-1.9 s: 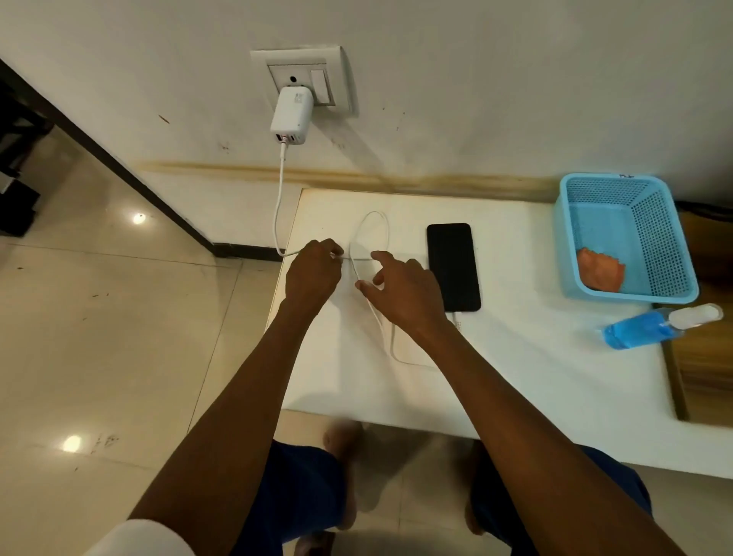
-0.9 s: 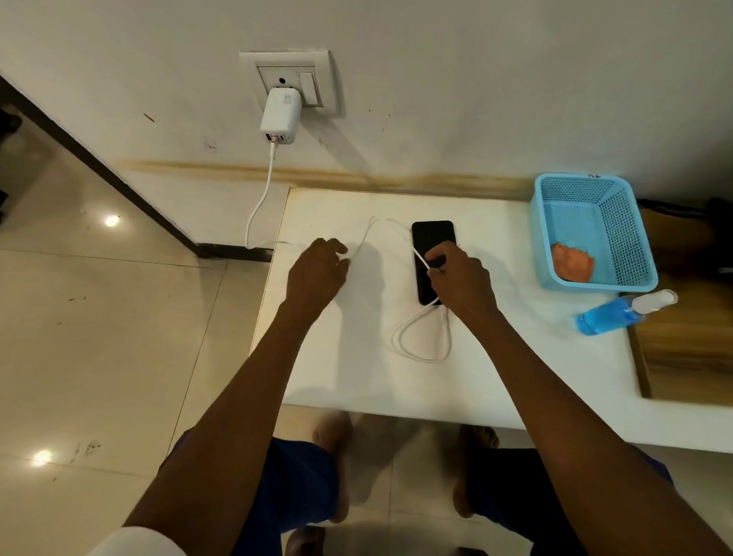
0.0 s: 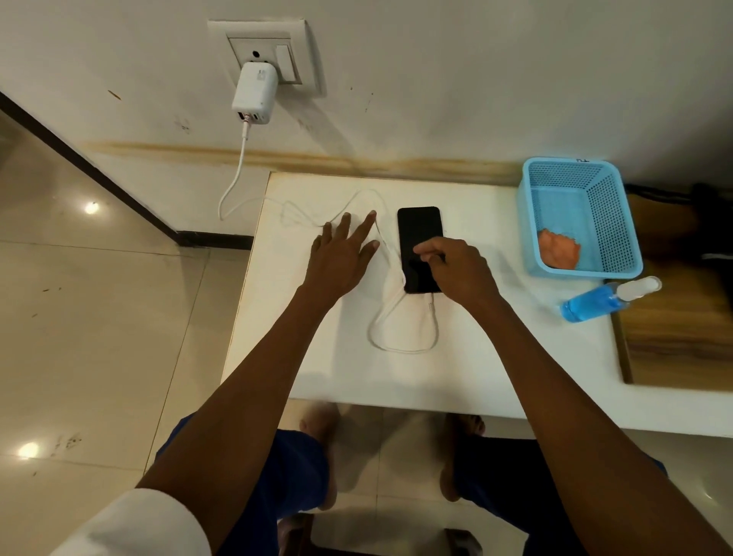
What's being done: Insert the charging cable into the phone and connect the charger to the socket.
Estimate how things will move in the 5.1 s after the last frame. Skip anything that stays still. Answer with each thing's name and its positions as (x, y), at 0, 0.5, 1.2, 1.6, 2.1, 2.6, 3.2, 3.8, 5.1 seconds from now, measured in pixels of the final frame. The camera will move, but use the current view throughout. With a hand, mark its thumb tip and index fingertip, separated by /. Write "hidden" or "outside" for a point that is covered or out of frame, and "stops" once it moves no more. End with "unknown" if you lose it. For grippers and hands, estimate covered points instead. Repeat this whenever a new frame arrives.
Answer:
black smartphone: (419, 246) (419, 246) (430, 241) (429, 232) (427, 230) (427, 230) (421, 231) (402, 259) (342, 250)
white charging cable: (366, 191) (366, 191) (366, 191) (366, 191) (351, 176) (345, 172) (329, 173) (312, 203) (276, 193)
left hand: (373, 243)/(369, 213) (395, 241)/(379, 217) (410, 274)/(397, 244) (410, 264)/(398, 234) (402, 265)/(399, 238) (381, 246)/(377, 225) (311, 256)/(309, 252) (307, 256)/(301, 243) (252, 250)/(239, 222)
right hand: (433, 254)/(416, 251) (439, 280)/(449, 255) (438, 278)/(446, 259) (438, 269)/(448, 247) (421, 281)/(438, 285) (416, 260)/(431, 269) (436, 261)/(394, 227) (409, 285)/(393, 233) (324, 255)/(339, 223)

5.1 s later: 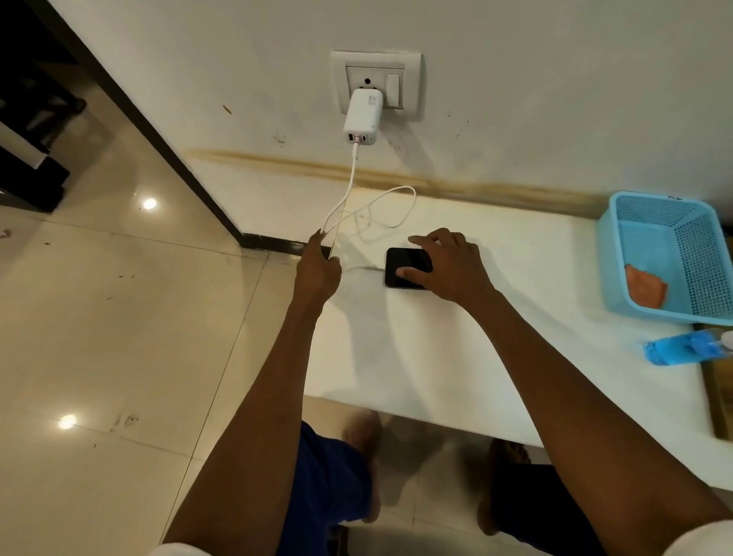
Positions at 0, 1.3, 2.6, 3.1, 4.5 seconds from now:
black smartphone: (415, 267) (431, 269) (426, 252) stops
white charging cable: (366, 209) (409, 214) (423, 203) (423, 203) (420, 192)
left hand: (333, 259)/(322, 232) (360, 263)/(349, 239) (363, 245)/(339, 223) (375, 252)/(351, 229) (389, 203)/(382, 190)
right hand: (402, 271)/(416, 240) (473, 238)/(472, 240) (444, 271)/(461, 233) (418, 210)/(422, 191) (448, 218)/(450, 193)

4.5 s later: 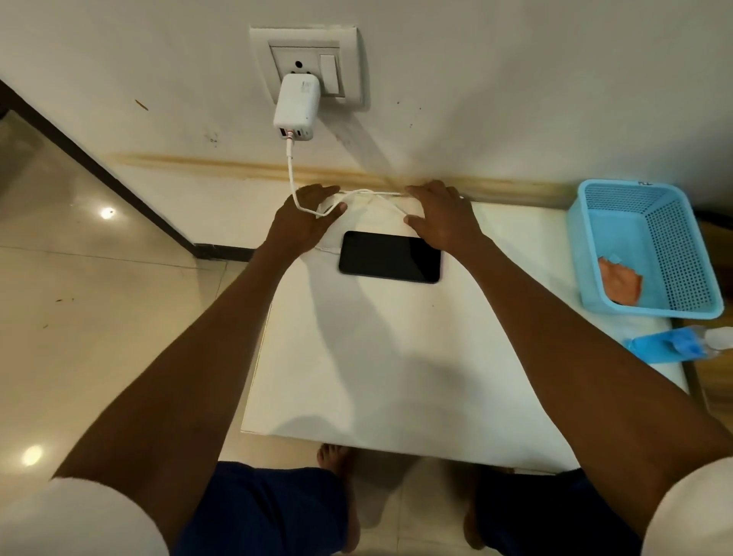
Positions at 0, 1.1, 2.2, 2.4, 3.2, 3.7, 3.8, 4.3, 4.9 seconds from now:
white charging cable: (369, 193) (382, 202) (402, 174) (404, 172) (395, 196) (385, 192) (383, 190) (364, 185) (360, 178)
left hand: (342, 205)/(335, 190) (321, 176)/(329, 191) (319, 175)/(323, 199) (313, 180)/(317, 194) (324, 194)/(322, 201) (326, 216)/(307, 202) (318, 224)/(300, 208) (306, 260)/(292, 234) (315, 262)/(301, 236)
right hand: (410, 218)/(411, 189) (449, 221)/(437, 212) (475, 199)/(477, 195) (478, 189)/(476, 185) (472, 211)/(468, 209) (463, 222)/(456, 212) (454, 223)/(449, 215) (429, 216)/(426, 218) (421, 209)/(419, 204)

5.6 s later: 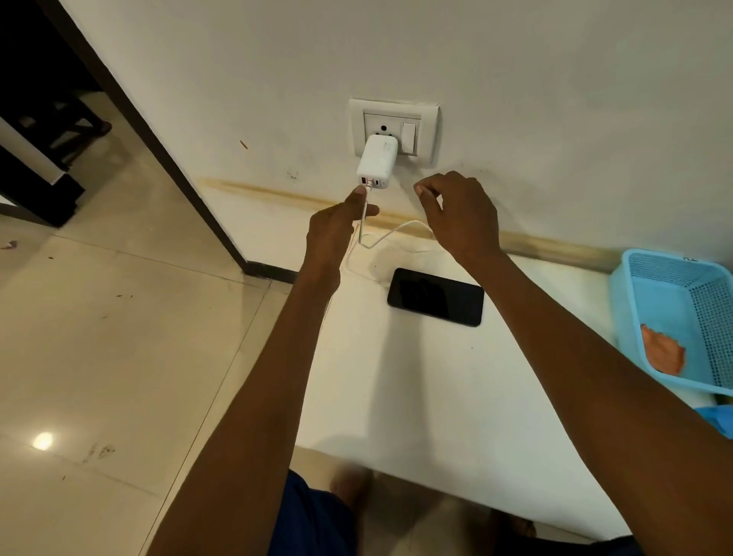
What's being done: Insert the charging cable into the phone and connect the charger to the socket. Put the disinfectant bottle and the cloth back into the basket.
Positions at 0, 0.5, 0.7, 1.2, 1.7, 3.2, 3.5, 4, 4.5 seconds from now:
blue disinfectant spray bottle: (718, 421) (718, 421) (718, 421) (718, 421) (718, 421) (718, 421) (718, 421) outside outside
left hand: (363, 187)/(379, 210) (369, 180)/(378, 195) (370, 182)/(379, 200) (351, 167)/(369, 195) (365, 156)/(373, 191) (561, 333)/(555, 323) (621, 363)/(605, 323) (669, 370)/(633, 323) (678, 380)/(641, 320)
right hand: (427, 188)/(421, 190) (427, 194)/(420, 190) (429, 193)/(420, 187) (414, 189)/(412, 182) (421, 193)/(415, 157) (641, 405)/(623, 401) outside (724, 427)/outside outside

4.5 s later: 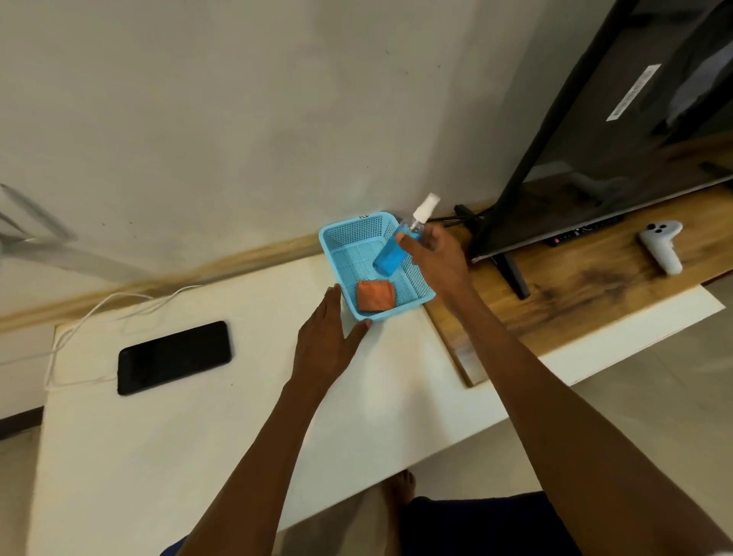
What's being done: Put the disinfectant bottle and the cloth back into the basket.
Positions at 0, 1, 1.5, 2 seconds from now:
blue disinfectant spray bottle: (402, 241) (381, 224) stops
right hand: (399, 234)/(409, 237) (382, 231)/(398, 219) (358, 291)/(357, 284) (403, 274)/(406, 257)

